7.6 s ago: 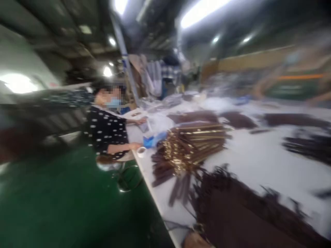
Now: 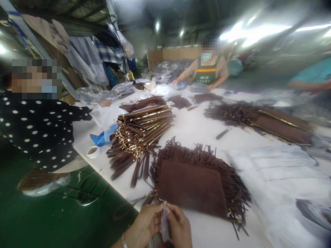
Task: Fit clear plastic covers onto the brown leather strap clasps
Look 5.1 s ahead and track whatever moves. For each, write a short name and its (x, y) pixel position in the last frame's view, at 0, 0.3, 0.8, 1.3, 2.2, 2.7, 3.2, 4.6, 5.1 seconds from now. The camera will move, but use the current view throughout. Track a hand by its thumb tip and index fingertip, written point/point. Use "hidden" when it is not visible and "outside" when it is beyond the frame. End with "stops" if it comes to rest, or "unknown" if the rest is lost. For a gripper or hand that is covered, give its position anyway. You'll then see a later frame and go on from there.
short brown pull tab in clear plastic cover: (165, 222) (165, 223) (162, 213) (171, 216) (171, 207) stops
brown leather wrist strap with gold clasp: (129, 207) (129, 207) (129, 207) (129, 207) (145, 191) hidden hidden hidden hidden
right hand: (167, 209)/(164, 207) (170, 213)/(166, 206) (166, 211)/(169, 211) (177, 224)/(175, 220) (185, 204)/(177, 193) (208, 211)/(206, 214) outside outside outside

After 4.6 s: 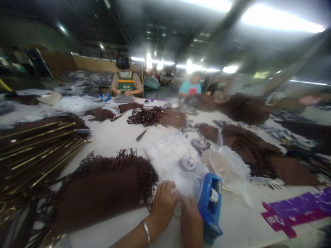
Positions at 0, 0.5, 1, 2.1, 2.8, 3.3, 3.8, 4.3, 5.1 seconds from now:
long clear plastic sleeve: (178, 195) (182, 203) (181, 207) (159, 227) outside outside outside outside outside
left hand: (177, 197)/(179, 195) (176, 201)/(176, 203) (178, 204)/(175, 208) (147, 239)/(144, 244) outside outside outside outside outside
right hand: (185, 204)/(180, 196) (187, 213)/(188, 205) (187, 205)/(190, 202) (171, 223)/(165, 207) (178, 222)/(176, 207) unknown

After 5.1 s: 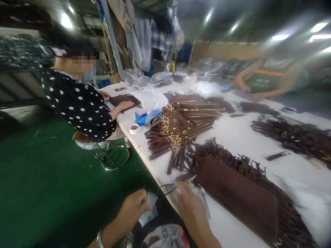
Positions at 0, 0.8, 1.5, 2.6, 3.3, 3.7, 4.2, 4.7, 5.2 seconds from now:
brown leather wrist strap with gold clasp: (171, 188) (175, 189) (166, 194) (166, 198) (168, 201) (170, 199) (177, 199) (177, 199) (173, 201)
long clear plastic sleeve: (148, 209) (146, 199) (153, 198) (157, 202) (163, 205) (166, 201) (168, 206) (169, 208) (169, 208)
left hand: (151, 204)/(145, 207) (150, 201)/(150, 202) (151, 198)/(150, 201) (160, 201)/(164, 196) (167, 192)/(169, 204) (173, 197)/(176, 190) (170, 206)/(170, 208) (173, 194)/(172, 208) (178, 215)/(175, 206)
right hand: (183, 194)/(175, 184) (170, 194)/(164, 190) (174, 192)/(167, 189) (173, 196)/(167, 195) (174, 199)/(167, 197) (177, 198)/(169, 191) (199, 188)/(189, 186) (195, 182)/(193, 186) (194, 183)/(193, 187)

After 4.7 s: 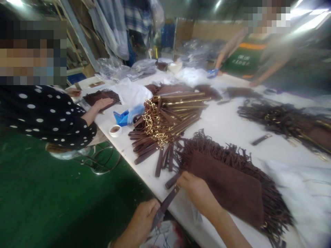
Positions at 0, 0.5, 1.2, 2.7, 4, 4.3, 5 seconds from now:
brown leather wrist strap with gold clasp: (168, 201) (167, 205) (170, 197) (178, 190) (179, 191) (183, 205) (183, 205)
long clear plastic sleeve: (157, 218) (156, 220) (165, 201) (172, 195) (173, 194) (184, 214) (178, 213)
left hand: (161, 202)/(161, 216) (165, 228)/(164, 214) (170, 204)/(170, 193) (171, 199)/(172, 177) (181, 198)/(173, 176) (190, 200)/(188, 198) (186, 197)/(188, 207)
right hand: (183, 184)/(182, 189) (183, 185)/(181, 189) (185, 183)/(184, 188) (191, 183)/(188, 187) (193, 184)/(190, 187) (192, 187)/(188, 190) (192, 188)/(192, 191)

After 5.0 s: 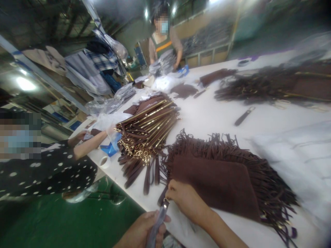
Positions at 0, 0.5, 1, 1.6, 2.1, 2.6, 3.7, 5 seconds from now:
brown leather wrist strap with gold clasp: (159, 220) (159, 219) (157, 217) (154, 212) (159, 209) (156, 212) (162, 205) (168, 195)
long clear plastic sleeve: (155, 229) (156, 230) (151, 228) (146, 225) (157, 214) (149, 221) (157, 212) (166, 199)
left hand: (161, 210)/(167, 219) (163, 214)/(167, 214) (164, 212)/(166, 209) (167, 201)/(168, 203) (165, 199)/(168, 197) (165, 207)/(162, 219) (169, 202)/(166, 210) (169, 198)/(170, 183)
right hand: (167, 198)/(169, 201) (166, 197)/(169, 201) (167, 200)/(169, 201) (167, 193)/(168, 197) (167, 194)/(169, 199) (168, 195)/(168, 200) (173, 195)/(174, 195) (175, 195)/(167, 191)

